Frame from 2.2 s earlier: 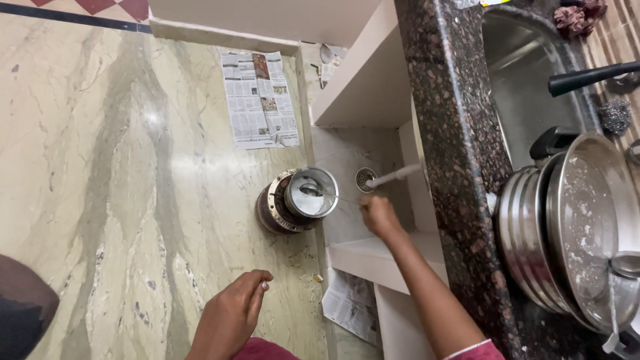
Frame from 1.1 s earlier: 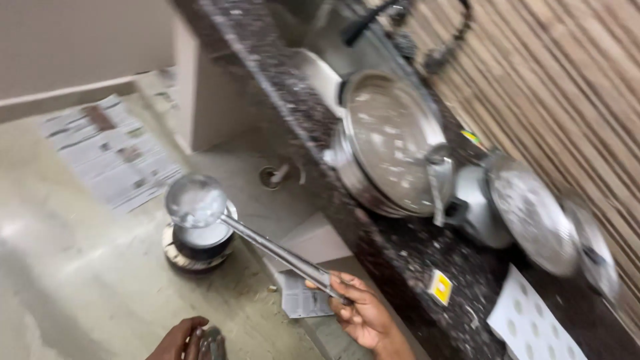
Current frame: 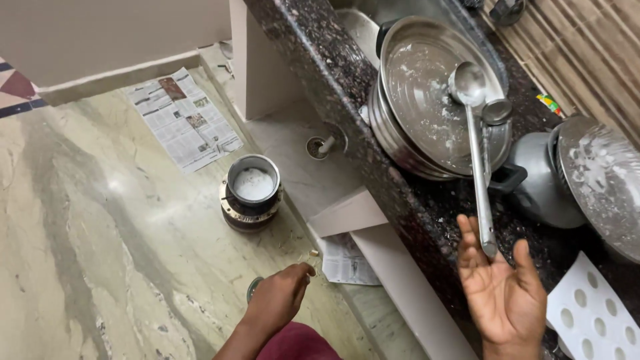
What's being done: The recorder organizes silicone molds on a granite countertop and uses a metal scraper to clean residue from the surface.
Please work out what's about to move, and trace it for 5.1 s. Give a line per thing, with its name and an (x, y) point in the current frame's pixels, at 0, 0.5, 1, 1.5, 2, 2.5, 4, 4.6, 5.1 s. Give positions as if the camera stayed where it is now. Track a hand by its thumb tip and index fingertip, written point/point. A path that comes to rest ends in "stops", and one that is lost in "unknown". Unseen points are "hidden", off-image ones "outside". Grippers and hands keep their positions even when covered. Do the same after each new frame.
left hand: (306, 282)/(309, 274) (327, 289)/(330, 284) outside outside outside outside outside outside outside
right hand: (524, 243)/(474, 224) (435, 315)/(427, 294) outside outside outside outside outside outside outside

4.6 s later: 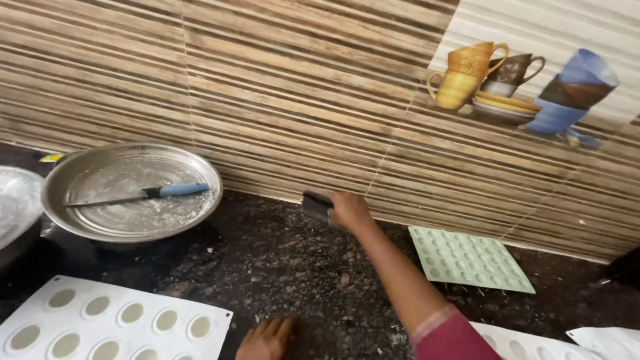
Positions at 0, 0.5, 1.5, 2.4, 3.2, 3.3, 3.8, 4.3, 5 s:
metal scraper with black handle: (324, 210) (323, 353) (370, 288) (355, 228) (332, 236) (306, 270) (300, 288) (315, 265) (321, 269)
left hand: (286, 339)/(291, 316) (291, 336)/(289, 302) (296, 334)/(293, 305) (293, 329)/(291, 300) (282, 328)/(282, 301) (276, 327)/(278, 300) (262, 321)/(262, 298) (257, 319)/(255, 295) (257, 319)/(254, 298)
right hand: (334, 216)/(330, 204) (355, 346)/(335, 337) (396, 294)/(377, 283) (348, 231)/(361, 222) (328, 239)/(335, 226) (304, 265)/(304, 248) (296, 285)/(296, 266) (305, 282)/(307, 263) (317, 271)/(318, 251)

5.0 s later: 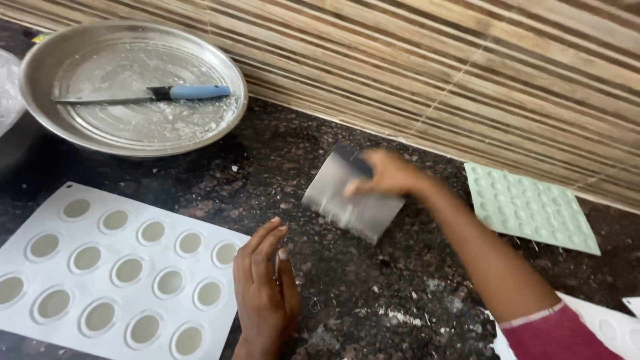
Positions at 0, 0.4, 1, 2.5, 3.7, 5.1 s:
metal scraper with black handle: (354, 195) (304, 192) (305, 140) (330, 213) (341, 228) (396, 120)
left hand: (282, 253)/(280, 229) (287, 254)/(284, 232) (339, 284)/(332, 275) (353, 302)/(344, 303) (265, 268)/(276, 257) (391, 111)/(389, 89)
right hand: (350, 196)/(351, 172) (304, 184)/(310, 161) (286, 147)/(296, 133) (323, 206)/(334, 187) (333, 235)/(338, 208) (401, 117)/(409, 93)

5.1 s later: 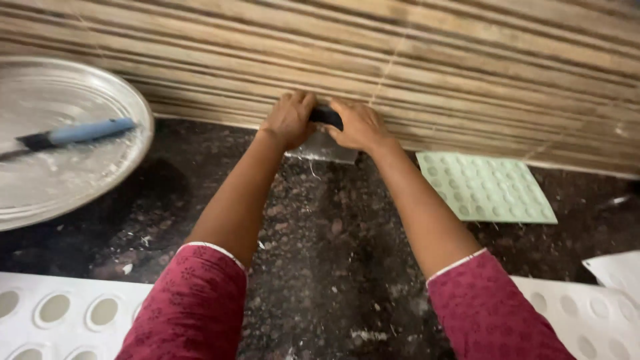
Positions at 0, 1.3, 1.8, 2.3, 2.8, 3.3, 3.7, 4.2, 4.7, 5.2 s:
metal scraper with black handle: (323, 136) (348, 329) (347, 233) (341, 260) (340, 254) (348, 278) (351, 262) (351, 258) (346, 280) (341, 306)
left hand: (317, 128)/(311, 106) (331, 313)/(331, 287) (350, 203)/(337, 192) (338, 205)/(327, 218) (340, 200)/(330, 209) (347, 210)/(336, 216) (352, 210)/(340, 218) (352, 207)/(339, 216) (346, 226)/(333, 237) (343, 245)/(327, 258)
right hand: (326, 133)/(330, 108) (333, 338)/(360, 289) (355, 204)/(358, 195) (343, 211)/(353, 228) (344, 204)/(354, 218) (352, 216)/(356, 224) (359, 207)/(369, 224) (359, 209)/(366, 225) (352, 228)/(361, 242) (350, 247)/(360, 263)

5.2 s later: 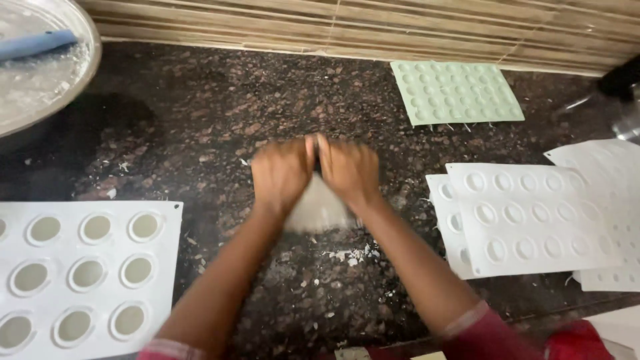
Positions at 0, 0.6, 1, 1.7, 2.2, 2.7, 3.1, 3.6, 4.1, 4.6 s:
metal scraper with black handle: (317, 197) (322, 229) (302, 223) (292, 230) (252, 113) (306, 236) (327, 237) (348, 127) (359, 170) (370, 168)
left hand: (313, 138)/(298, 155) (314, 171)/(300, 185) (292, 139)/(281, 155) (282, 177)/(269, 192) (237, 60)/(231, 75) (297, 180)/(284, 195) (325, 187)/(301, 202) (351, 74)/(334, 90) (365, 117)/(347, 134) (379, 123)/(360, 134)
right hand: (320, 139)/(332, 157) (322, 171)/(328, 181) (301, 137)/(316, 158) (289, 172)/(303, 189) (238, 54)/(257, 75) (304, 177)/(316, 191) (327, 178)/(336, 197) (355, 68)/(358, 85) (373, 112)/(374, 129) (388, 116)/(390, 133)

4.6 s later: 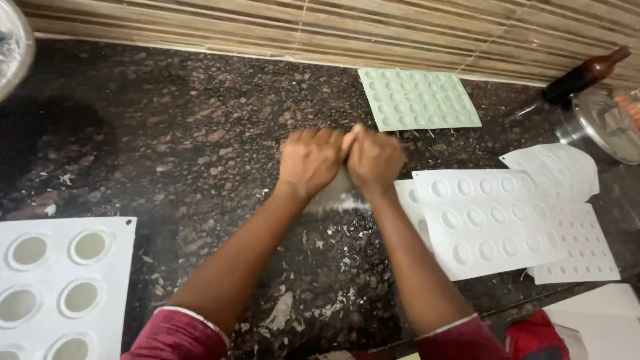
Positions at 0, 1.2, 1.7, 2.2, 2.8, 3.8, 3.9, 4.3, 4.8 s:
metal scraper with black handle: (340, 183) (338, 195) (338, 240) (339, 154) (341, 173) (344, 186) (344, 173) (343, 174) (350, 203)
left hand: (348, 137)/(329, 148) (348, 145)/(331, 157) (348, 190)/(328, 204) (337, 129)/(319, 109) (336, 156)/(328, 131) (341, 173)/(333, 143) (341, 161)/(334, 131) (337, 160)/(332, 138) (340, 171)/(333, 147)
right hand: (358, 130)/(361, 146) (355, 134)/(357, 148) (349, 175)/(355, 190) (336, 155)/(349, 129) (341, 184)/(348, 146) (347, 181)/(350, 141) (347, 191)/(343, 150) (344, 181)/(349, 143) (354, 199)/(353, 167)

